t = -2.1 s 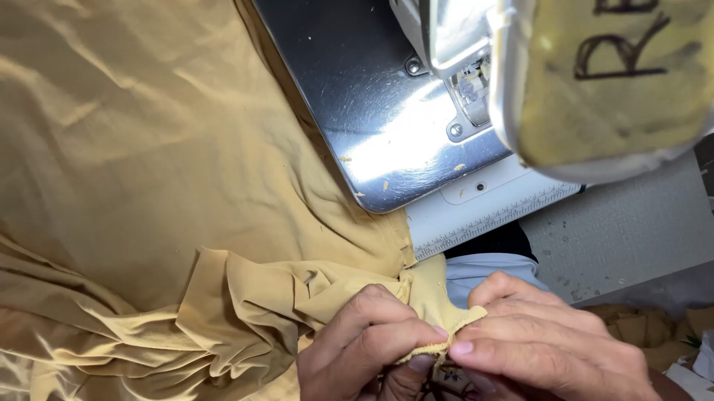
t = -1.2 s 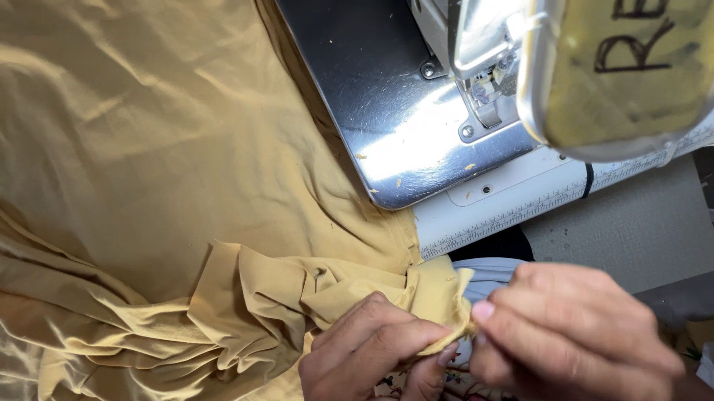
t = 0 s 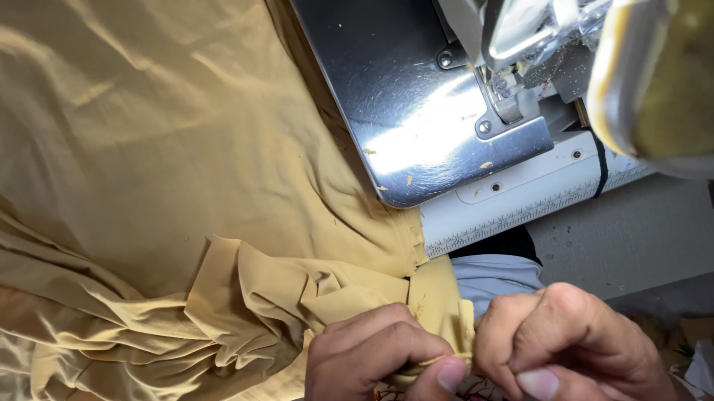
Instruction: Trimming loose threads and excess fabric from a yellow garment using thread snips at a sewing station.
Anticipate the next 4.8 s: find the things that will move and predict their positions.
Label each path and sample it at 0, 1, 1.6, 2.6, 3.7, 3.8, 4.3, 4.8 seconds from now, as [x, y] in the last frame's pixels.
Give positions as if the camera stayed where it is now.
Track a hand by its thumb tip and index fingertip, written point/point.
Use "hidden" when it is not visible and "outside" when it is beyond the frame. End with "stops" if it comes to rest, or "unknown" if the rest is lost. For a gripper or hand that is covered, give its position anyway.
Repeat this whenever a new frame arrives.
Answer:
yellow garment: [274, 301] [274, 304] [275, 312] [277, 321] [272, 295] [271, 295] [266, 294] [262, 296]
black thread snips: hidden hidden hidden hidden [608, 331] [624, 333] [590, 336] [535, 332]
left hand: [464, 355]/[451, 369] [456, 367]/[456, 378] [451, 395]/[468, 389] [463, 343]/[471, 361] [458, 317]/[459, 331] [449, 317]/[452, 327] [436, 318]/[454, 323] [422, 321]/[451, 317]
right hand: [531, 376]/[527, 385] [483, 355]/[478, 379] [496, 379]/[486, 393] [669, 110]/[701, 66] [585, 353]/[570, 292] [593, 344]/[578, 292] [567, 355]/[553, 284] [528, 356]/[515, 295]

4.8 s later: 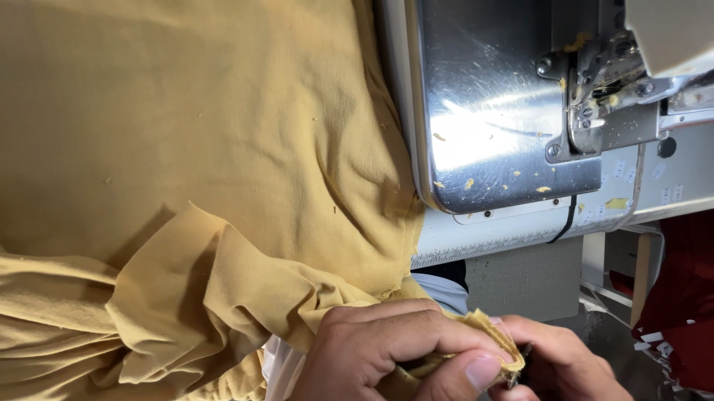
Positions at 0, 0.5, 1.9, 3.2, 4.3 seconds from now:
black thread snips: [518, 368] [603, 340] [572, 398] hidden hidden
left hand: [497, 360]/[506, 354] [490, 362]/[488, 351] [489, 374]/[472, 382] [476, 370]/[467, 375] [466, 368]/[464, 370]
right hand: [512, 392]/[497, 326] [603, 379]/[568, 308] [526, 396]/outside outside/[563, 351] outside/[583, 353]

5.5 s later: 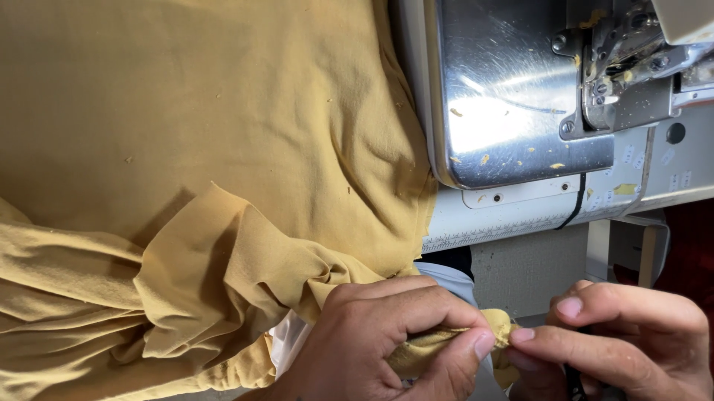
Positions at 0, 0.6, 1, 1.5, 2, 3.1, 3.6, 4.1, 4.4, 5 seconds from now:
yellow garment: [266, 274] [263, 274] [265, 274] [273, 276] [277, 277] [269, 279] [278, 282] [324, 274] [315, 273] [305, 276]
black thread snips: [573, 381] [604, 389] hidden hidden hidden [584, 388] [566, 391] [549, 394] [539, 396] [528, 375]
left hand: [485, 336]/[482, 339] [486, 328]/[486, 327] [480, 326]/[480, 332] [486, 334]/[484, 336] [487, 331]/[480, 341] [482, 330]/[468, 336] [494, 331]/[481, 338] [494, 331]/[482, 340] [489, 337]/[480, 339] [513, 337]/[497, 346]
right hand: [521, 338]/[528, 329] [525, 361]/[540, 366] [568, 383]/[585, 381] [495, 349]/[520, 339] [498, 379]/[526, 385] [528, 363]/[546, 388] [495, 396]/[524, 373] [485, 390]/[523, 376] [475, 336]/[485, 328] [477, 361]/[447, 356]

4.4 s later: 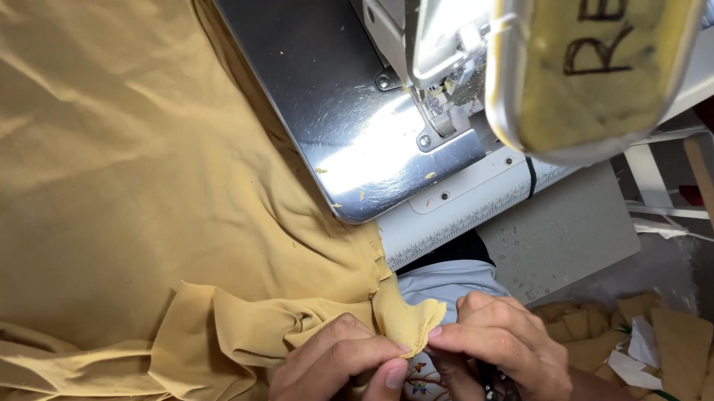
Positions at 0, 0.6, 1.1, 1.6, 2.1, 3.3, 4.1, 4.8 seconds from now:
yellow garment: [254, 334] [248, 340] [250, 348] [218, 376] [203, 382] [180, 366] [206, 381] [188, 335]
black thread snips: [495, 383] [491, 364] [499, 324] [505, 312] [486, 299] [535, 325] [607, 381] [620, 239]
left hand: [402, 349]/[409, 349] [426, 342]/[422, 352] [430, 348]/[418, 354] [418, 356]/[405, 365] [407, 364]/[393, 372] [348, 365]/[343, 371] [400, 379]/[386, 394] [323, 373]/[318, 373]
right hand: [429, 341]/[435, 332] [435, 364]/[418, 364] [459, 346]/[452, 353] [473, 345]/[467, 355] [456, 348]/[465, 353] [489, 332]/[494, 356] [509, 388]/outside [602, 263]/[598, 271]

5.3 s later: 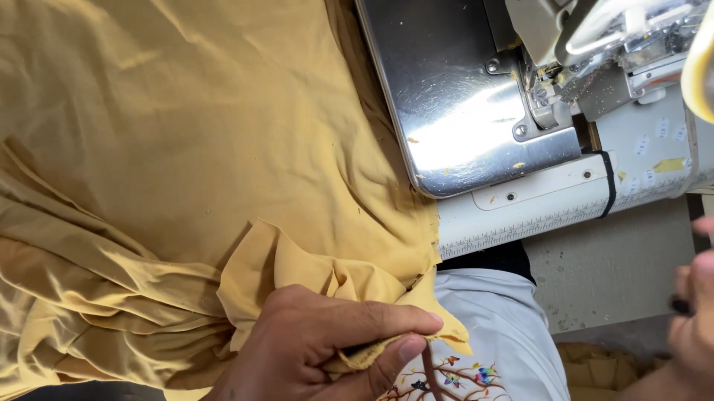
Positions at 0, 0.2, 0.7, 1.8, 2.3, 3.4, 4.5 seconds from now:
yellow garment: [290, 273] [290, 280] [283, 283] [285, 285] [286, 289] [238, 289] [282, 281]
black thread snips: [683, 306] [670, 319] [608, 379] [533, 364] hidden [491, 297] [517, 329]
left hand: [419, 347]/[433, 323] [425, 359]/[439, 333] [438, 330]/[436, 334] [442, 372]/[440, 298] [438, 307]/[441, 323] [368, 254]/[368, 269] [426, 359]/[440, 362]
right hand: [709, 252]/[685, 232] [510, 374]/[497, 304] [531, 385]/[500, 383] [479, 329]/[465, 329] [462, 336]/[456, 347] [479, 296]/[469, 312] [463, 340]/[469, 368]

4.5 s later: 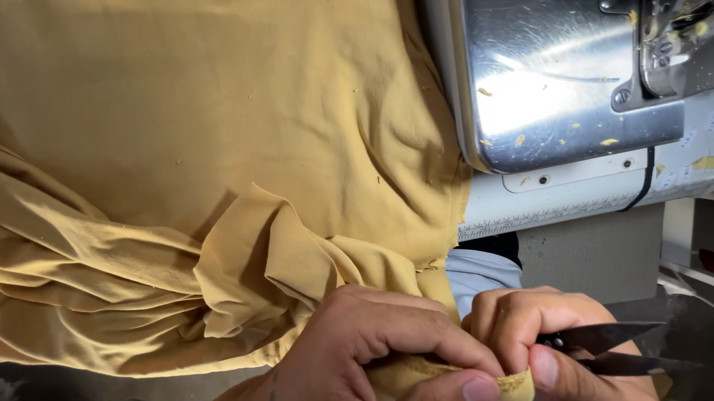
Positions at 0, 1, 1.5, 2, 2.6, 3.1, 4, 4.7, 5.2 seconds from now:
yellow garment: [290, 262] [289, 255] [292, 258] [291, 259] [296, 269] [309, 271] [303, 265] stops
black thread snips: [602, 349] [540, 369] [519, 376] [517, 371] [664, 360] [641, 368] hidden outside outside
left hand: [494, 384]/[500, 382] [484, 335]/[491, 330] [493, 343]/[511, 334] [488, 347]/[505, 337] [491, 350]/[499, 352] [480, 376]/[484, 369] [496, 333]/[490, 344] [512, 346]/[501, 346] [523, 351]/[514, 349]
right hand: [538, 359]/[520, 383] [502, 382]/outside [511, 381]/[504, 400] [509, 379]/outside outside/[634, 336] [531, 358]/[516, 329] [525, 396]/[562, 363] [541, 378]/[545, 392] [519, 350]/[528, 337]

